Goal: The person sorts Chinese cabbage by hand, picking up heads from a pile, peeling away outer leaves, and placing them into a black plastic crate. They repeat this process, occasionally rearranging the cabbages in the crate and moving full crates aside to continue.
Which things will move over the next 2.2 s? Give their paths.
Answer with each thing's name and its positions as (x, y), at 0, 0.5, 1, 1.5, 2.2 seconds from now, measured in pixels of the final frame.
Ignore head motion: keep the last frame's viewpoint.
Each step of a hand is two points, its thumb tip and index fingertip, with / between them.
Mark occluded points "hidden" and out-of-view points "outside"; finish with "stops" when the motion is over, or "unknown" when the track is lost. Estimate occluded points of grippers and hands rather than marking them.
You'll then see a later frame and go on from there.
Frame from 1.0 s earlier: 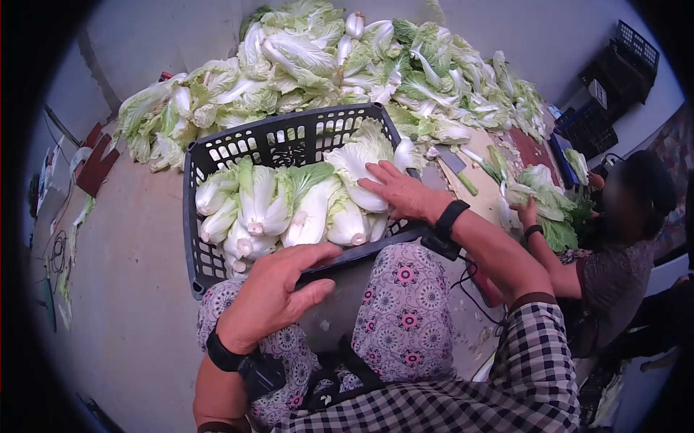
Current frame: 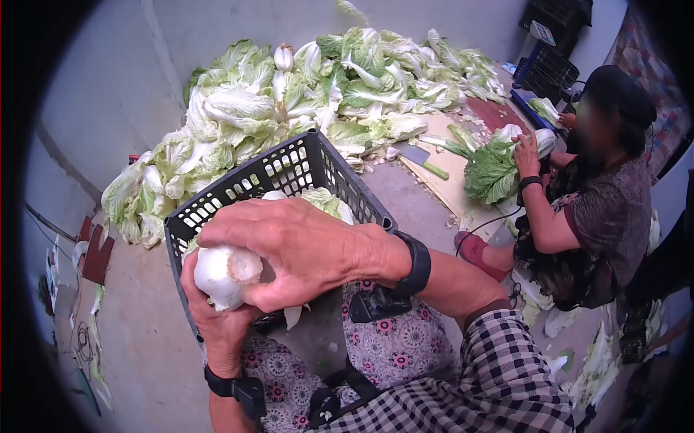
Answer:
left hand: (269, 294)/(192, 249) (212, 281)/(184, 256) (219, 280)/(189, 254) stops
right hand: (255, 290)/(208, 236) (410, 185)/(416, 167) (417, 203)/(424, 184) (407, 208)/(409, 196) (416, 237)/(414, 226)

